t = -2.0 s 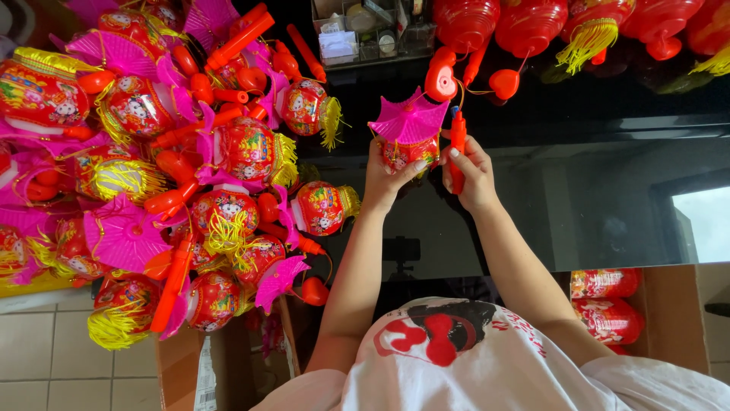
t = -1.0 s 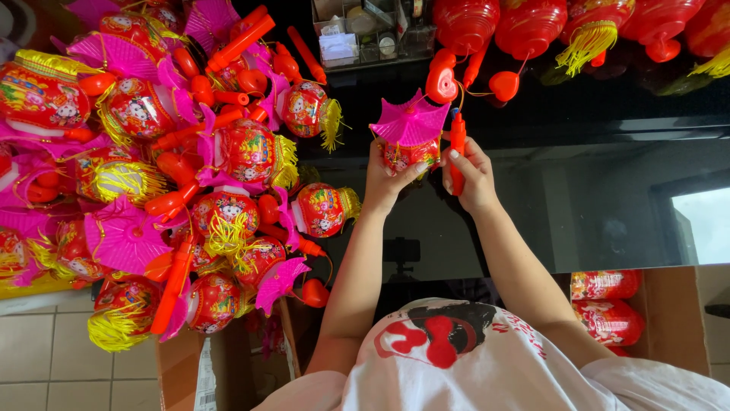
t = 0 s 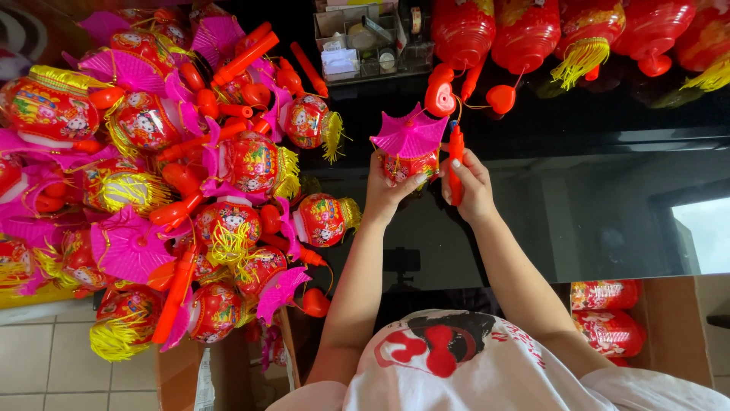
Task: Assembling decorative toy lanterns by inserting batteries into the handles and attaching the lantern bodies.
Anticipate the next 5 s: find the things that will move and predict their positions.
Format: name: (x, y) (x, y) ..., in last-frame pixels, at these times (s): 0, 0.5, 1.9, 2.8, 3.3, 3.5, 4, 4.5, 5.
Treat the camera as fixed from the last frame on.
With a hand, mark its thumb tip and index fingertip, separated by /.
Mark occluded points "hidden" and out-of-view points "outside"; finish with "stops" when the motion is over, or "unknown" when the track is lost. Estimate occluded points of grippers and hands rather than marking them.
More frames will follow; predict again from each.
red lantern with pink roof: (409, 152) (410, 153) (418, 157) (451, 137) (460, 149) (463, 145) (456, 125) (423, 117) (418, 118)
red tube lantern handle: (455, 167) (456, 167) (456, 170) (483, 156) (489, 147) (492, 142) (499, 131) (479, 142) (491, 135)
left hand: (424, 177)/(398, 146) (424, 177)/(398, 147) (432, 188)/(406, 148) (395, 162)/(398, 156) (417, 134)/(424, 122) (413, 141)/(412, 127) (429, 157)/(417, 154) (437, 152)/(403, 111) (411, 149)/(407, 109)
right hand: (455, 160)/(443, 146) (458, 158)/(443, 148) (444, 181)/(441, 156) (457, 170)/(469, 138) (468, 173)/(461, 137) (469, 168)/(468, 131) (457, 165)/(476, 129) (446, 169)/(466, 107) (468, 135)/(465, 115)

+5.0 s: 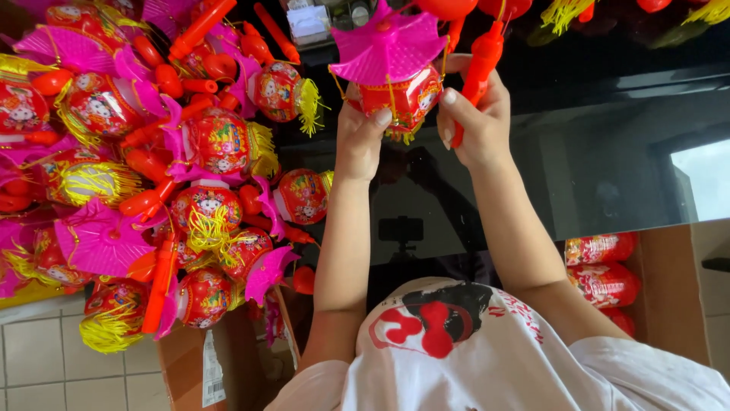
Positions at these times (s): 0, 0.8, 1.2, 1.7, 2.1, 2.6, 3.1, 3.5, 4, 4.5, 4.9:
red lantern with pink roof: (391, 75) (372, 83) (382, 90) (409, 76) (424, 67) (432, 62) (430, 64) (445, 64) (437, 81) (371, 108) (363, 105)
red tube lantern handle: (472, 89) (476, 83) (475, 78) (472, 91) (484, 73) (489, 72) (482, 74) (502, 74) (488, 94) (472, 108) (474, 112)
left hand: (385, 111)/(379, 67) (335, 95)/(368, 74) (335, 87)/(367, 74) (352, 80)/(403, 69) (372, 94)/(399, 64) (419, 130)/(414, 112) (422, 125)/(417, 110) (401, 141)/(395, 113) (392, 147)/(347, 82) (368, 124)/(352, 93) (366, 119)/(345, 95)
right hand: (446, 90)/(443, 68) (435, 92)/(440, 85) (437, 83)/(437, 76) (423, 122)/(432, 110) (420, 118)/(429, 83) (425, 110)/(437, 82) (420, 114)/(431, 84) (437, 117)/(443, 81) (431, 139)/(437, 77) (478, 98)/(447, 87) (484, 100)/(453, 94)

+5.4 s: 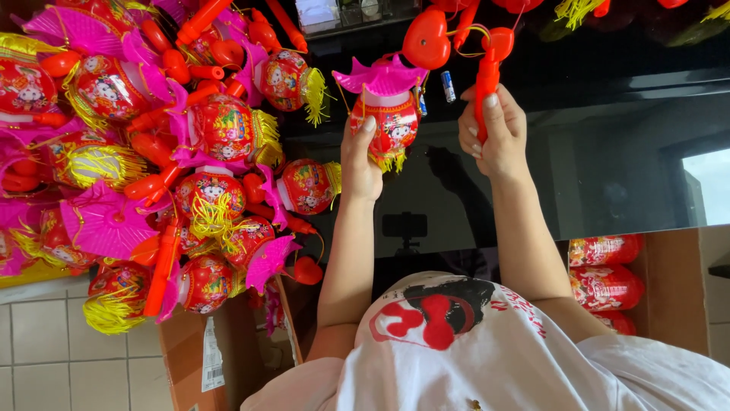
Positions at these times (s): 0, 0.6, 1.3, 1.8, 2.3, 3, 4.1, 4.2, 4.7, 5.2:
red lantern with pink roof: (384, 111) (369, 138) (335, 136) stops
red tube lantern handle: (485, 95) (441, 119) (463, 140) (463, 133) (459, 136) (453, 132) (453, 130) (456, 128) (406, 118) (400, 119)
left hand: (374, 116)/(369, 100) (374, 135)/(321, 133) (457, 113)/(458, 99) (442, 112)/(448, 98) (431, 113)/(439, 99) (424, 109)/(432, 95) (411, 103)/(424, 93) (404, 100)/(417, 91) (408, 105)/(397, 104) (388, 99)/(393, 107)
right hand: (492, 95)/(464, 96) (441, 119)/(438, 98) (470, 138)/(458, 126) (468, 148)/(473, 128) (466, 151)/(475, 139) (471, 149)/(473, 146) (463, 148)/(468, 138) (469, 148)/(476, 136) (445, 131)/(446, 125) (422, 104)/(426, 98)

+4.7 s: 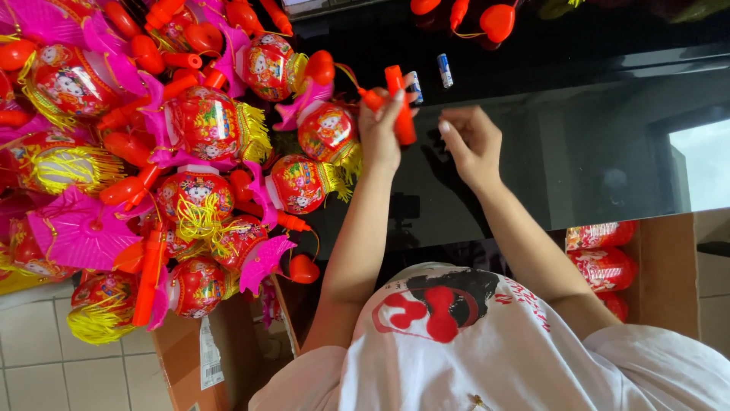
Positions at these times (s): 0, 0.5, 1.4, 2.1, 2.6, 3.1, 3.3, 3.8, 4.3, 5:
red tube lantern handle: (400, 107) (394, 109) (403, 112) (406, 114) (401, 114) (451, 97) (438, 107) (431, 113) (422, 109) (422, 110)
blue and white AA battery: (445, 70) (445, 70) hidden (431, 69) (399, 90) (471, 68) (428, 84) hidden hidden hidden
left hand: (402, 93)/(390, 92) (381, 87)/(386, 95) (393, 92)/(394, 100) (397, 92)/(396, 101) (389, 91)/(398, 96) (408, 85)/(414, 71) (395, 85)/(400, 68) (409, 88)/(408, 72) stops
right hand: (442, 122)/(443, 115) (417, 91)/(421, 85) (422, 84)/(416, 61) (428, 72)/(434, 53) (404, 121)/(414, 76) (454, 92)/(450, 75) (441, 104)/(436, 82) (426, 114)/(429, 96) (414, 122)/(427, 109) (416, 120)/(426, 114)

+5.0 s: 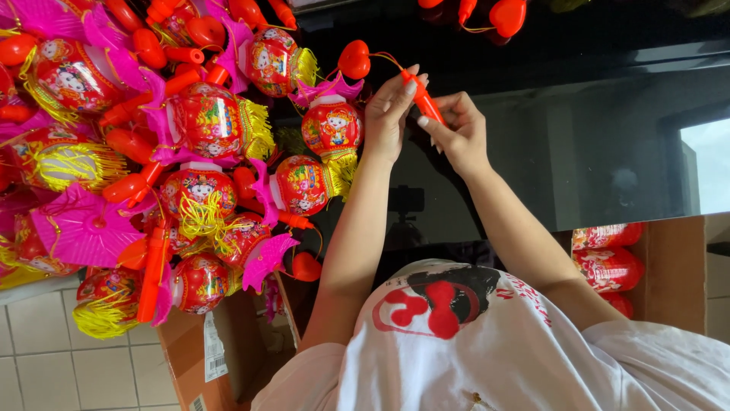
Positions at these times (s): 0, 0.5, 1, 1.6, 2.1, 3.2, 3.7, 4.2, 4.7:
red lantern with pink roof: (332, 123) (332, 123) (332, 123) (332, 123) (332, 123) (332, 123) (332, 123) (355, 109) (412, 134)
red tube lantern handle: (428, 108) (427, 108) (427, 108) (423, 106) (427, 116) (428, 123) (429, 122) (471, 89) (535, 68)
left hand: (412, 88)/(415, 70) (416, 93)/(421, 75) (416, 91)/(418, 74) (412, 88)/(416, 71) (416, 91)/(418, 75) (423, 94)/(437, 79) (424, 97)/(439, 81) (439, 146)/(436, 120) (424, 172)/(378, 83)
right hand: (421, 119)/(432, 113) (420, 119)/(427, 112) (424, 119)/(422, 108) (430, 112)/(423, 102) (425, 116)/(420, 110) (429, 113)/(414, 133) (429, 113)/(416, 135) (457, 104)/(459, 89) (550, 81)/(513, 60)

